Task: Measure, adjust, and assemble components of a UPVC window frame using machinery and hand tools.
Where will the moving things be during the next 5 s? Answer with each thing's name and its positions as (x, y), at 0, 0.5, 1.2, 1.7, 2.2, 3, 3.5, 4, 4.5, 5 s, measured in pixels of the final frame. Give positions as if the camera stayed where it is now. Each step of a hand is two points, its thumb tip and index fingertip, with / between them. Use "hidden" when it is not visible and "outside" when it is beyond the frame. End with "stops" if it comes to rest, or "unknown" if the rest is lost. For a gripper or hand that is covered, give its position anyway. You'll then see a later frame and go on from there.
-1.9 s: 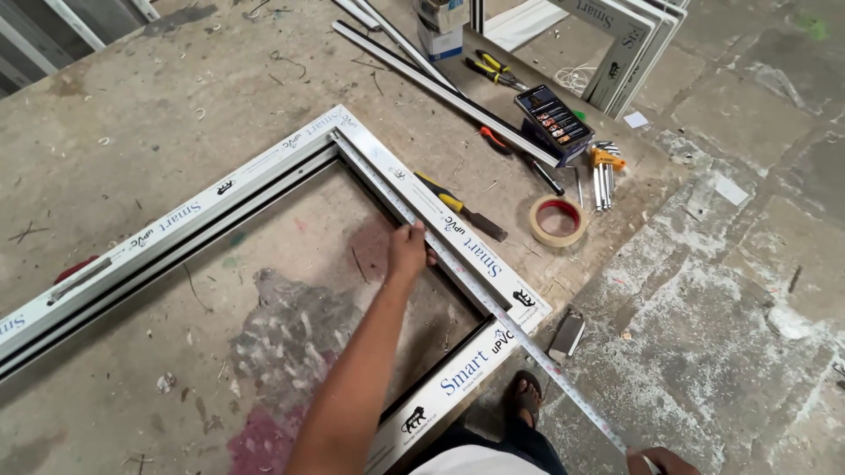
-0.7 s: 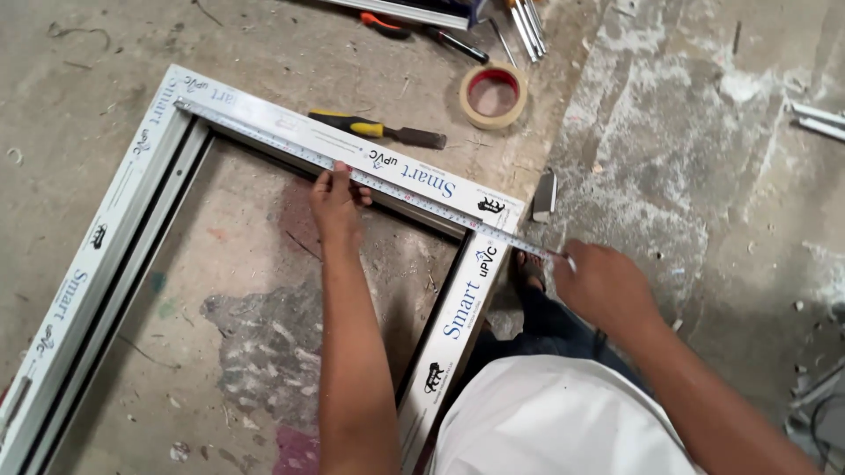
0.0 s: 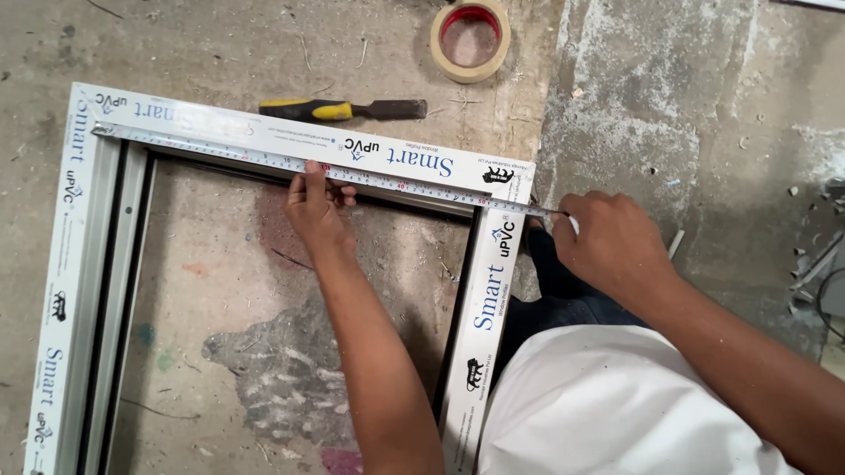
steel tape measure: (346, 173) (339, 172) (399, 120) hidden hidden hidden hidden hidden hidden hidden
left hand: (309, 160)/(324, 166) (308, 160)/(323, 169) (467, 271)/(471, 269) unknown
right hand: (563, 220)/(571, 222) (561, 216)/(569, 217) (392, 139)/(412, 74) (656, 275)/(661, 279) (711, 297)/(696, 313) outside outside outside outside outside

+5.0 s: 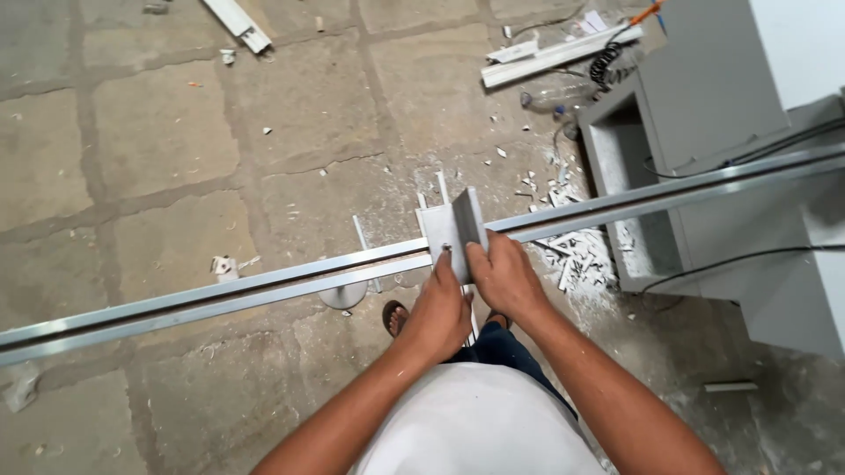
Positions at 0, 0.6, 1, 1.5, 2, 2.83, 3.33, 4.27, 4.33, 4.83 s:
L-shaped metal stop bracket: (457, 236) (549, 231) (683, 202) (631, 188) (713, 170) hidden hidden (766, 166) stops
metal hex key: hidden hidden hidden hidden hidden (536, 221) (542, 234) (835, 320) (844, 318) outside
left hand: (464, 287)/(449, 266) (523, 243)/(518, 238) (668, 242)/(638, 226) (624, 213)/(600, 197) (695, 216)/(681, 198) (486, 318)/(483, 326) (518, 320)/(516, 325) (770, 307)/(759, 315) (768, 299)/(766, 310) (822, 151)/(797, 166)
right hand: (473, 243)/(481, 251) (611, 263)/(580, 258) (674, 310)/(661, 309) (650, 291)/(642, 291) (659, 328)/(660, 340) (537, 272)/(538, 275) (530, 247)/(532, 248) (794, 331)/(787, 327) (799, 326)/(795, 321) outside/(843, 218)

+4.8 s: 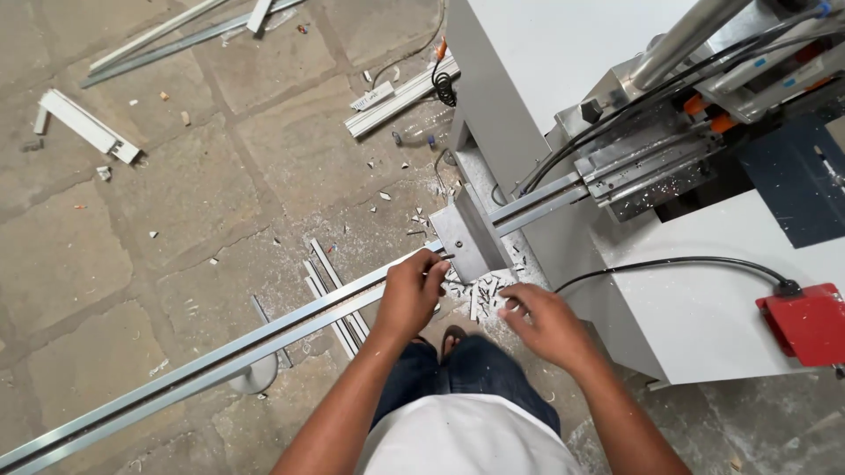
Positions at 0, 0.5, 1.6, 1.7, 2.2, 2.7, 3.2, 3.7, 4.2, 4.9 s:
L-shaped metal stop bracket: (470, 235) (470, 235) (476, 218) (478, 219) (480, 223) (484, 223) (486, 223) stops
metal hex key: (441, 259) (461, 228) (456, 211) (457, 212) (461, 212) (463, 212) (466, 213) (467, 209) (466, 207) (456, 158)
left hand: (442, 261)/(441, 270) (467, 240)/(460, 248) (466, 218)/(461, 223) (468, 217)/(461, 221) (467, 220)/(463, 226) (471, 219)/(465, 225) (474, 220)/(468, 224) (476, 219)/(470, 222) (475, 216)/(469, 225) (468, 187)/(463, 201)
right hand: (499, 313)/(501, 295) (518, 241)/(510, 214) (510, 252)/(498, 231) (504, 251)/(497, 227) (485, 246)/(491, 217) (490, 245)/(494, 220) (491, 245)/(496, 217) (491, 244)/(497, 217) (492, 240)/(497, 214) (484, 214)/(487, 201)

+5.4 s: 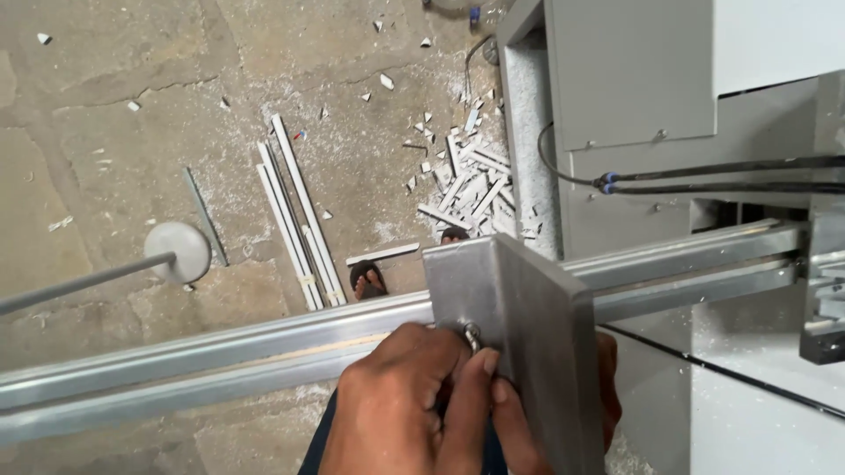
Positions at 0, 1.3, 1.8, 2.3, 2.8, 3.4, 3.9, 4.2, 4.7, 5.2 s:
L-shaped metal stop bracket: (518, 336) (519, 348) (522, 350) (522, 351) (524, 348) (528, 348) (526, 345) (528, 344) (532, 349) (539, 338)
metal hex key: (473, 344) (474, 349) (478, 347) (477, 347) (476, 347) (479, 347) (480, 346) (439, 336) (428, 334) (466, 333)
left hand: (480, 366)/(466, 378) (484, 374)/(471, 387) (488, 367)/(468, 390) (487, 370)/(471, 387) (485, 370)/(471, 384) (488, 370)/(473, 388) (488, 365)/(476, 383) (460, 373)/(463, 353) (485, 335)/(352, 278) (492, 313)/(357, 240)
right hand: (501, 371)/(512, 347) (497, 357)/(526, 352) (504, 357)/(528, 350) (505, 359)/(525, 352) (500, 361)/(533, 343) (505, 361)/(536, 340) (503, 358)/(539, 336) (507, 363)/(550, 327) (512, 366)/(546, 329) (508, 384)/(546, 347)

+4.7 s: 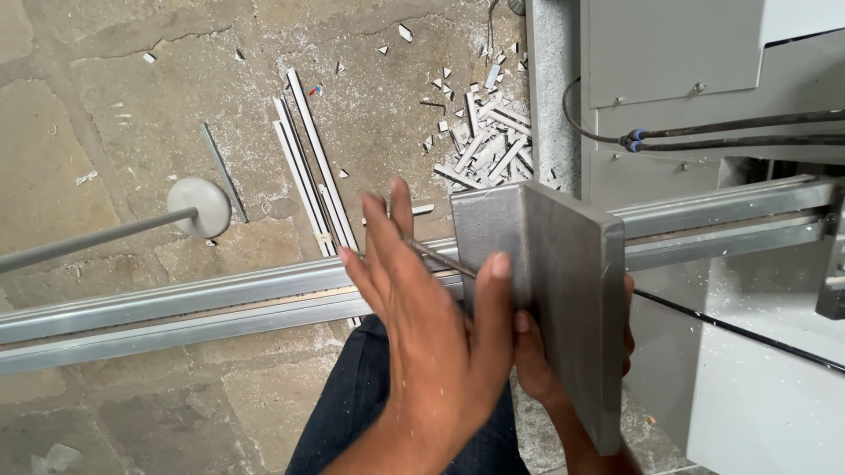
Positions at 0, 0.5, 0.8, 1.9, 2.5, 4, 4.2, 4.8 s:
L-shaped metal stop bracket: (543, 288) (550, 280) (546, 271) (512, 259) (505, 261) (512, 263) (513, 261) (519, 257)
metal hex key: (442, 260) (480, 259) (476, 254) (420, 228) (424, 267) (450, 265) (443, 264) (449, 257)
left hand: (498, 266)/(369, 200) (505, 247)/(376, 156) (492, 221)/(347, 154) (490, 279)/(442, 239) (474, 263)/(425, 262) (471, 263)/(451, 170) (474, 256)/(437, 179) (466, 250)/(461, 134)
right hand: (521, 304)/(558, 270) (516, 323)/(556, 289) (521, 354)/(558, 326) (491, 275)/(522, 263) (480, 277)/(514, 270) (489, 287)/(549, 256) (490, 283)/(534, 258) (497, 283)/(544, 252)

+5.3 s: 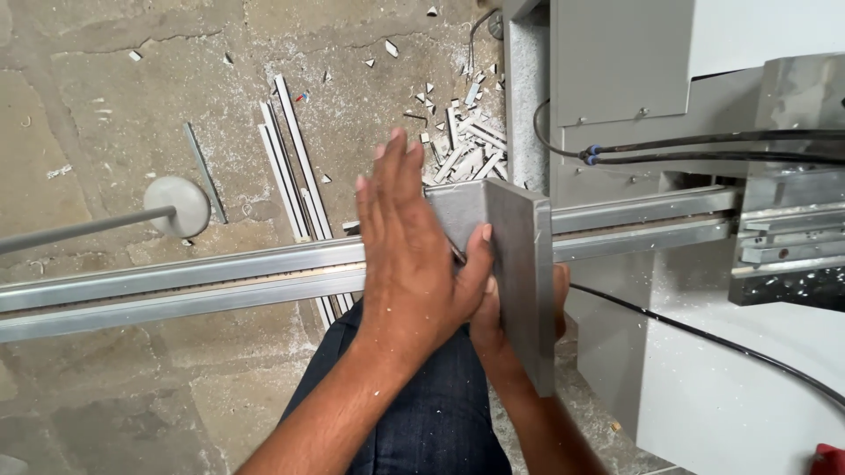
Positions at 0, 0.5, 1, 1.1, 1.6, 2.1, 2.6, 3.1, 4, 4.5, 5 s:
L-shaped metal stop bracket: (502, 264) (493, 267) (495, 267) (494, 264) (498, 256) (499, 251) (510, 314) hidden hidden hidden hidden
metal hex key: (453, 249) (429, 257) (430, 260) (427, 262) (435, 238) (440, 218) (446, 216) (438, 231) hidden hidden hidden
left hand: (477, 232)/(410, 149) (478, 250)/(409, 233) (490, 266)/(404, 243) (487, 264)/(404, 242) (471, 245)/(408, 172) (474, 235)/(391, 154) (473, 237)/(398, 161) (470, 264)/(424, 198) (450, 289)/(399, 226) (496, 329)/(511, 289) outside
right hand: (488, 279)/(513, 251) (489, 279)/(507, 266) (488, 278)/(505, 271) (485, 279)/(505, 266) (487, 278)/(507, 251) (489, 269)/(502, 252) (493, 272)/(504, 261) (494, 321)/(509, 307) (459, 386)/(490, 361) (523, 460)/(533, 456) outside

